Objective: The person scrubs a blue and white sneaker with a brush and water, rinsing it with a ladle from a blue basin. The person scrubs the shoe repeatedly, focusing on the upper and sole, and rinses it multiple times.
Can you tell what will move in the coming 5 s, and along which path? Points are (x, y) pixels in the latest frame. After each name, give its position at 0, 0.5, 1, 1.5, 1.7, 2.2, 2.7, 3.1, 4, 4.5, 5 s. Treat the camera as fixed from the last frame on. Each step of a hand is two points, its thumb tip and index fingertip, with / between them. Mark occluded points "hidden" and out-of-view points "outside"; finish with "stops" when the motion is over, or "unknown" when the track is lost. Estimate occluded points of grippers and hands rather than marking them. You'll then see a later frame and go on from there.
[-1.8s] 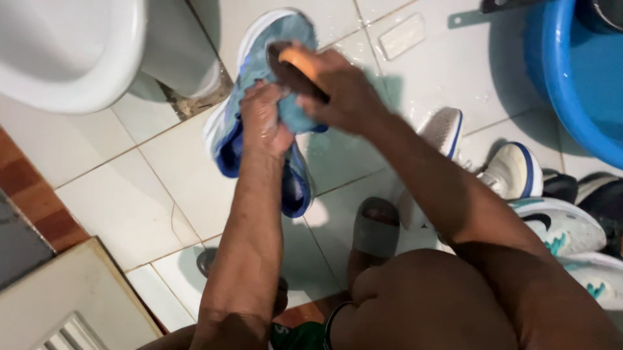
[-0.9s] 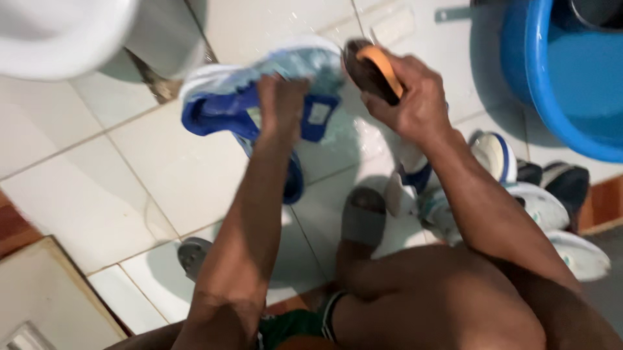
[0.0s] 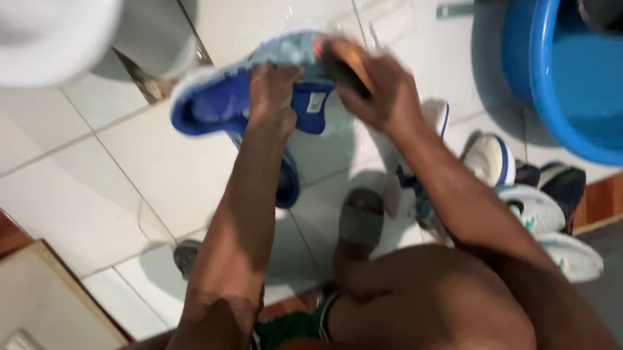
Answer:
blue and white sneaker: (248, 86) (248, 100) (252, 105) (251, 103) (253, 98) (257, 100) (269, 113) (275, 116) (271, 113) (264, 110) (258, 108)
scrub brush with orange handle: (345, 66) (318, 46) (321, 50) (307, 62) (348, 82) (362, 90) (337, 74) (351, 67) (379, 68) (359, 90) (386, 90)
left hand: (299, 74)/(291, 70) (300, 77)/(294, 75) (309, 87)/(309, 86) (307, 92)/(310, 94) (307, 93)/(307, 89) (310, 103)/(308, 90) (312, 109)/(314, 108) (316, 110)/(317, 101) (317, 111)/(312, 114) (312, 118)/(304, 113) (305, 113)/(302, 116)
right hand: (344, 97)/(352, 58) (324, 79)/(332, 28) (325, 80)/(329, 39) (320, 87)/(324, 48) (352, 82)/(344, 58) (353, 112)/(359, 69) (330, 104)/(336, 67) (333, 92)/(345, 64) (365, 94)/(370, 49) (327, 110)/(326, 63) (372, 107)/(379, 73)

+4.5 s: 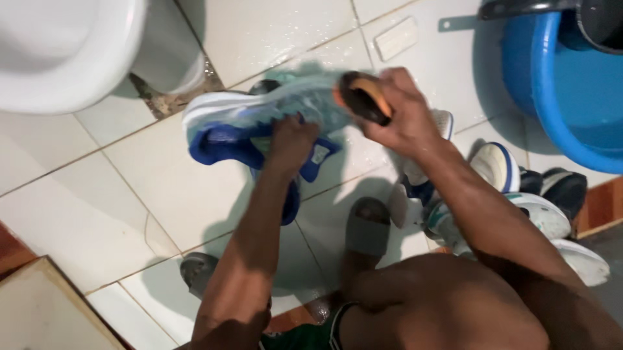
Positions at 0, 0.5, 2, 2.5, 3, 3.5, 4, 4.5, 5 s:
blue and white sneaker: (267, 117) (262, 115) (272, 101) (279, 108) (276, 108) (278, 103) (282, 122) (262, 130) (264, 118)
scrub brush with orange handle: (364, 97) (389, 97) (357, 72) (361, 56) (350, 59) (329, 120) (401, 34) (360, 65) (412, 25)
left hand: (315, 124)/(307, 119) (308, 119)/(305, 123) (277, 99)/(278, 101) (281, 98)/(281, 99) (275, 99)/(276, 94) (270, 90)/(285, 84) (285, 111)/(283, 113) (301, 129)/(302, 127) (297, 121)/(292, 115)
right hand: (333, 118)/(331, 71) (377, 113)/(382, 80) (333, 108)/(339, 75) (324, 105)/(334, 54) (316, 103)/(319, 66) (321, 123)/(326, 83) (366, 65)/(379, 34) (326, 106)/(331, 67) (368, 63)/(376, 29)

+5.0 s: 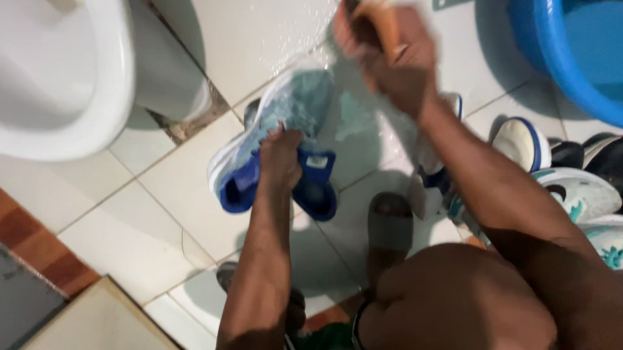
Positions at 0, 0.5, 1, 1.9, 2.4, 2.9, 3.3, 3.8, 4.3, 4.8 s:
blue and white sneaker: (269, 134) (260, 143) (271, 132) (261, 146) (277, 118) (278, 114) (259, 109) (306, 100) (326, 88) (312, 76)
scrub brush with orange handle: (372, 27) (303, 100) (369, 46) (315, 93) (333, 74) (312, 127) (376, 87) (385, 107) stops
left hand: (300, 131)/(295, 126) (304, 152)/(303, 141) (301, 138)/(299, 134) (305, 134)/(305, 131) (282, 116)/(277, 109) (266, 108)/(277, 97) (248, 105)/(251, 101) (335, 88)/(328, 95) (369, 87)/(354, 91) (352, 88)/(330, 85)
right hand: (349, 67)/(349, 34) (309, 111)/(307, 79) (349, 78)/(355, 41) (319, 119)/(305, 81) (324, 109)/(319, 78) (318, 120)/(312, 88) (371, 111)/(379, 78) (480, 19)/(475, 14) (540, 24)/(531, 28) (568, 62)/(563, 58)

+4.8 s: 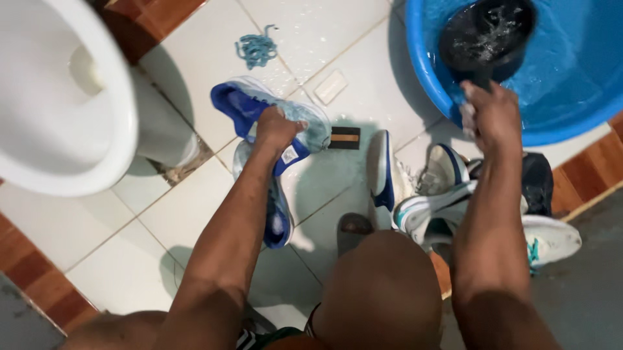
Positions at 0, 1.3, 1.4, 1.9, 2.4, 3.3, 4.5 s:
blue and white sneaker: (271, 117) (265, 116) (269, 115) (247, 115) (233, 113) (264, 131) (265, 135)
black plastic ladle: (485, 41) (322, 82) (326, 89) (311, 102) (324, 90) (284, 104) (369, 66)
left hand: (305, 124)/(287, 123) (298, 130)/(288, 121) (296, 131)/(289, 122) (289, 127)/(276, 117) (259, 108)/(246, 101) (290, 147)/(279, 128) (287, 163)/(278, 134)
right hand: (466, 91)/(464, 89) (358, 147)/(355, 139) (361, 149)/(357, 142) (359, 163)/(357, 147) (364, 161)/(365, 141) (345, 165)/(340, 143) (399, 143)/(396, 132)

